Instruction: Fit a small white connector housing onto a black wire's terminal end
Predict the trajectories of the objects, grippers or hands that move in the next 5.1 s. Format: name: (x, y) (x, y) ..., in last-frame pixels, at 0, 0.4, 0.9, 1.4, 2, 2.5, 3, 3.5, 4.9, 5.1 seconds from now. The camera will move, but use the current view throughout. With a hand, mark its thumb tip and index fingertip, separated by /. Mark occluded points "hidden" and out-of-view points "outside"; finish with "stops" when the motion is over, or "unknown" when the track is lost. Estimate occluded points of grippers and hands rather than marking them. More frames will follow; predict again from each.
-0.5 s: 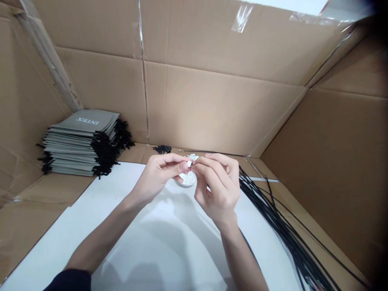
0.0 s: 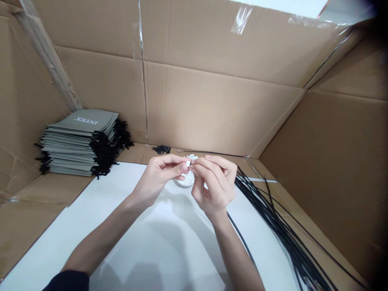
black wire with colored leads: (240, 234) (205, 185) (200, 185) (199, 184) (194, 167) (206, 187) (221, 213) (242, 249) (204, 199) (204, 199)
left hand: (193, 164)/(189, 167) (188, 162)/(187, 159) (191, 165)/(190, 165) (193, 166)/(189, 170) (190, 166)/(189, 163) (192, 165)/(191, 167) (189, 161)/(190, 165) (188, 161)/(188, 163) (184, 168)/(189, 166) (184, 170)/(192, 168)
right hand: (198, 164)/(191, 167) (193, 164)/(192, 167) (191, 168)/(189, 172) (191, 169)/(190, 173) (191, 171)/(192, 173) (192, 170)/(191, 171) (190, 169)/(188, 171) (190, 169)/(188, 170) (188, 174)/(187, 176) (187, 177)/(187, 179)

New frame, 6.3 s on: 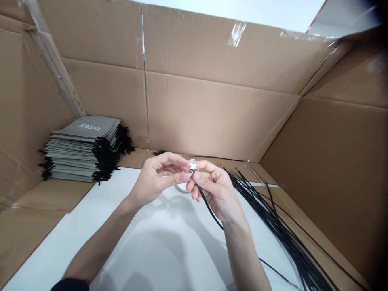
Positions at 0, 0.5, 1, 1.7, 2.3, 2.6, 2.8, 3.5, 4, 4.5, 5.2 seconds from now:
small white connector housing: (192, 167) (189, 171) (186, 175) (191, 194) (192, 183) (193, 180) (189, 175) (187, 170) (189, 172) (185, 174) (188, 175)
black wire with colored leads: (216, 220) (217, 221) (209, 209) (224, 236) (268, 265) (264, 260) (250, 237) (197, 186) (197, 186) (197, 187) hidden
left hand: (193, 177)/(189, 166) (193, 178)/(193, 169) (188, 175)/(188, 174) (189, 188)/(190, 197) (194, 185)/(196, 183) (194, 182)/(187, 177) (195, 175)/(170, 169) (191, 170)/(165, 162) (193, 173)/(176, 157) (184, 171)/(182, 162) (193, 172)/(179, 170)
right hand: (192, 172)/(190, 171) (189, 176)/(188, 174) (187, 177)/(188, 176) (193, 197)/(194, 203) (197, 183)/(197, 189) (196, 182)/(199, 188) (191, 178)/(191, 183) (191, 174)/(191, 180) (191, 174)/(193, 179) (190, 176)/(188, 179) (193, 175)/(192, 181)

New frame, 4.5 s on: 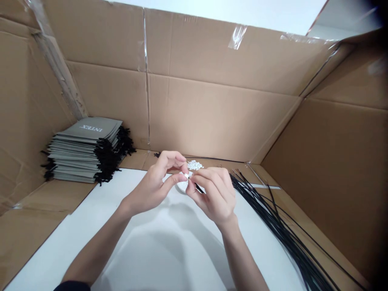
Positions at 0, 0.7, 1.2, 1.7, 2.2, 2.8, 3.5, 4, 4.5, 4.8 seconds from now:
small white connector housing: (187, 175) (190, 176) (189, 172) (189, 170) (192, 172) (190, 172) (194, 176) (198, 178) (201, 183) (202, 185)
black wire with colored leads: (199, 188) hidden hidden (192, 173) (192, 174) (192, 175) (211, 210) (200, 183) (203, 187) (204, 190)
left hand: (186, 172)/(184, 163) (195, 174)/(180, 171) (190, 168)/(172, 164) (192, 168)/(171, 163) (194, 169)/(168, 165) (194, 173)/(176, 174) (199, 175)/(181, 174) (201, 174)/(181, 173) (204, 178)/(184, 175) (206, 181)/(188, 175)
right hand: (191, 177)/(190, 181) (195, 177)/(194, 183) (192, 173)/(191, 179) (193, 176)/(194, 180) (195, 174)/(194, 179) (194, 177)/(198, 184) (200, 181)/(204, 188) (203, 184)/(207, 191) (205, 188)/(208, 194) (206, 192)/(209, 196)

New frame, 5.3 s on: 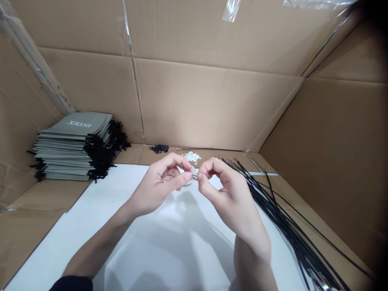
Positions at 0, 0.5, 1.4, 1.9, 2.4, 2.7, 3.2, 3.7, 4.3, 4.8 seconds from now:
small white connector housing: (193, 175) (181, 186) (198, 232) (198, 234) (188, 228) (187, 230) (186, 228) (183, 220) (183, 219) (188, 229)
black wire with colored leads: (197, 178) (207, 228) outside outside outside outside outside outside outside outside
left hand: (194, 171)/(191, 171) (184, 178)/(184, 190) (200, 236)/(214, 227) (193, 231)/(217, 234) (181, 224)/(196, 239) (180, 227)/(194, 239) (178, 225)/(193, 237) (177, 217)/(190, 227) (175, 216)/(191, 222) (178, 230)/(192, 228)
right hand: (198, 177)/(202, 182) (186, 178)/(188, 186) (205, 233)/(207, 226) (204, 249)/(209, 230) (192, 262)/(201, 232) (195, 248)/(201, 236) (186, 255)/(202, 230) (184, 237)/(201, 222) (184, 238)/(204, 213) (192, 236)/(203, 217)

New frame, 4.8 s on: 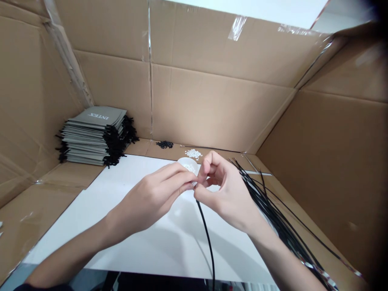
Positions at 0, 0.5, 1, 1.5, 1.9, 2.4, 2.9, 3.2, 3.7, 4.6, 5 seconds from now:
small white connector housing: (195, 185) (194, 187) (185, 181) (187, 183) (187, 183) (188, 185) (186, 180) (188, 183) (198, 196) (202, 197) (203, 198)
black wire with colored leads: (209, 241) (207, 248) (195, 240) (199, 242) (200, 241) (202, 240) (199, 237) (201, 238) (210, 249) (217, 266) (205, 203)
left hand: (188, 185)/(198, 185) (190, 189)/(194, 188) (184, 182)/(189, 180) (185, 185)/(192, 182) (188, 185)/(194, 182) (190, 186)/(196, 183) (189, 182)/(192, 177) (191, 182)/(193, 178) (201, 195)/(207, 195) (201, 195)/(210, 193) (204, 200)/(201, 196)
right hand: (198, 189)/(206, 176) (197, 190)/(209, 180) (196, 189)/(193, 190) (198, 184)/(198, 195) (203, 191)/(202, 197) (202, 192)/(202, 197) (193, 183)/(191, 187) (193, 189)/(189, 188) (202, 198)/(200, 208) (206, 202)/(200, 208) (207, 204)/(202, 217)

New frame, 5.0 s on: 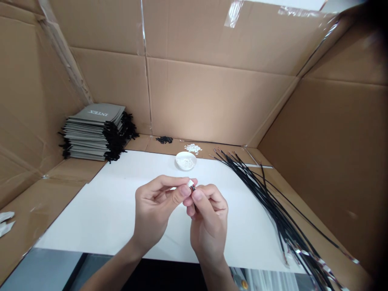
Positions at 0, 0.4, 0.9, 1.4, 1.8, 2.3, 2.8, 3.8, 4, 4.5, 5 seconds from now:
small white connector housing: (190, 184) (190, 197) (185, 201) (185, 205) (183, 191) (185, 193) (187, 199) (191, 208) (190, 206) (189, 196) (190, 208)
black wire with colored leads: (193, 189) (193, 202) (187, 205) (199, 274) (196, 266) (192, 199) (196, 205) (190, 218) (191, 217) (192, 211) (194, 214)
left hand: (191, 186)/(187, 182) (188, 203)/(190, 203) (185, 206)/(185, 210) (185, 210)/(180, 216) (186, 191)/(179, 192) (189, 193)/(179, 192) (195, 204)/(183, 199) (192, 206)/(189, 205) (190, 204)/(186, 203) (186, 196)/(185, 194) (192, 209)/(184, 214)
right hand: (195, 190)/(190, 203) (192, 200)/(190, 214) (188, 203)/(191, 221) (187, 205)/(191, 223) (190, 202)/(189, 199) (188, 205)/(194, 195) (189, 209)/(196, 203) (182, 221)/(182, 227) (184, 226)/(184, 224) (183, 220)/(193, 208) (198, 217)/(193, 214)

